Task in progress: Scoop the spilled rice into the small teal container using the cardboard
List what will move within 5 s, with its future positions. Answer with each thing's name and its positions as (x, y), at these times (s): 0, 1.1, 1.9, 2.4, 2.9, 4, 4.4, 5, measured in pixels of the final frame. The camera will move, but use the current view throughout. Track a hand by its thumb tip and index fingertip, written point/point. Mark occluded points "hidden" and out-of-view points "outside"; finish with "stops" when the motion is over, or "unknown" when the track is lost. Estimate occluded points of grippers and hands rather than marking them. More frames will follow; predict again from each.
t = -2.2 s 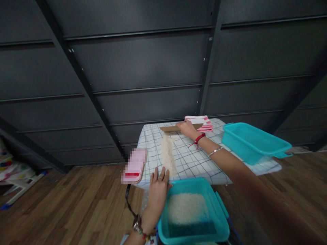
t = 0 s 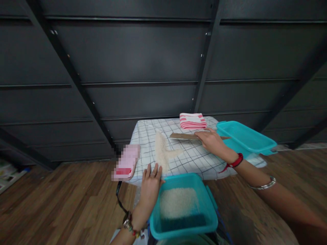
brown cardboard strip: (196, 137) (199, 149) (191, 135) (197, 145) (200, 157) (206, 174) (208, 168) (208, 177)
right hand: (202, 139)/(193, 138) (204, 149)/(194, 147) (195, 136)/(188, 135) (206, 144)/(195, 144) (207, 157)/(196, 158) (219, 174)/(205, 174) (222, 167)/(207, 168) (223, 178)/(210, 180)

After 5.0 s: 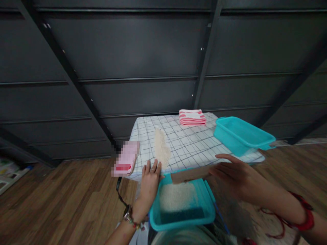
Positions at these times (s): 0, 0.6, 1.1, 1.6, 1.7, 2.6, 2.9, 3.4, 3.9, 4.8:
brown cardboard strip: (205, 171) (205, 164) (185, 130) (187, 133) (187, 133) (192, 144) (192, 142) (192, 143) (193, 145) (199, 162)
right hand: (220, 172)/(208, 174) (215, 164)/(204, 168) (188, 130)/(182, 129) (192, 133)/(183, 132) (191, 133)/(183, 132) (198, 140)/(188, 142) (199, 140)/(190, 142) (200, 142)/(189, 143) (202, 144)/(191, 147) (208, 161)/(198, 165)

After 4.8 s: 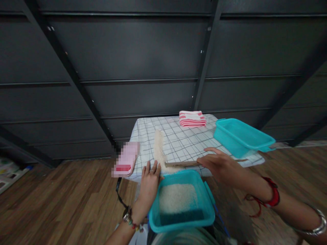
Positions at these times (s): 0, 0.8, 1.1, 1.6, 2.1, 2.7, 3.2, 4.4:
brown cardboard strip: (199, 163) (203, 146) (214, 151) (216, 172) (207, 169) (186, 134) (173, 126) (175, 128)
right hand: (208, 162)/(198, 166) (210, 146)/(199, 145) (221, 151)/(209, 150) (232, 167)/(217, 168) (215, 168)/(205, 172) (191, 133)/(184, 132) (175, 125)/(171, 125) (181, 125)/(174, 126)

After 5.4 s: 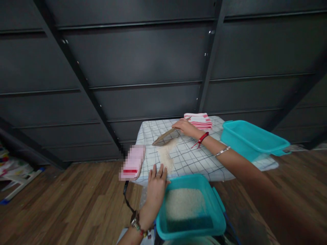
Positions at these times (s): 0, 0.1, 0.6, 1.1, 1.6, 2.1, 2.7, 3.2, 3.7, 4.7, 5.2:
brown cardboard strip: (173, 133) (171, 135) (180, 130) (190, 137) (196, 138) (193, 137) (200, 140) (201, 148) (203, 146) (206, 162) (213, 169)
right hand: (178, 128)/(171, 130) (177, 129)/(170, 132) (188, 128)/(182, 129) (192, 136)/(187, 137) (196, 136)/(193, 136) (194, 136)/(191, 136) (205, 138)/(198, 139) (206, 147)/(199, 149) (208, 144)/(200, 145) (219, 160)/(207, 164) (225, 167)/(215, 173)

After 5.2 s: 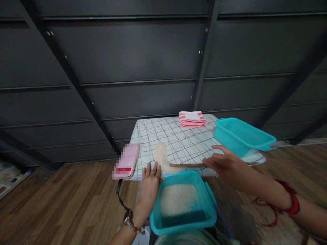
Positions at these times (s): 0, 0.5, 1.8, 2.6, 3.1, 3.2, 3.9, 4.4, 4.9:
brown cardboard strip: (204, 165) (209, 162) (206, 154) (187, 137) (178, 137) (180, 137) (179, 137) (182, 137) (193, 136)
right hand: (216, 163)/(207, 169) (222, 161)/(209, 165) (215, 154)/(205, 157) (192, 135)/(184, 137) (184, 134)/(177, 136) (188, 134)/(180, 137) (187, 134)/(179, 136) (190, 134)/(181, 136) (199, 135)/(191, 135)

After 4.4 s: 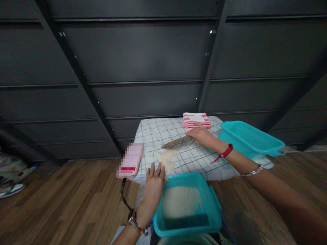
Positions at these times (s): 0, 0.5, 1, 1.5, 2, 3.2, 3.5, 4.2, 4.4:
brown cardboard strip: (186, 138) (198, 138) (200, 150) (202, 150) (206, 165) (190, 144) (194, 148) (195, 151) (197, 150)
right hand: (194, 136)/(185, 138) (204, 137)/(196, 137) (206, 150)/(197, 152) (208, 149)/(198, 150) (218, 164)/(208, 169) (195, 144)/(187, 145) (204, 146)/(192, 148) (204, 150)/(194, 153) (207, 149)/(196, 151)

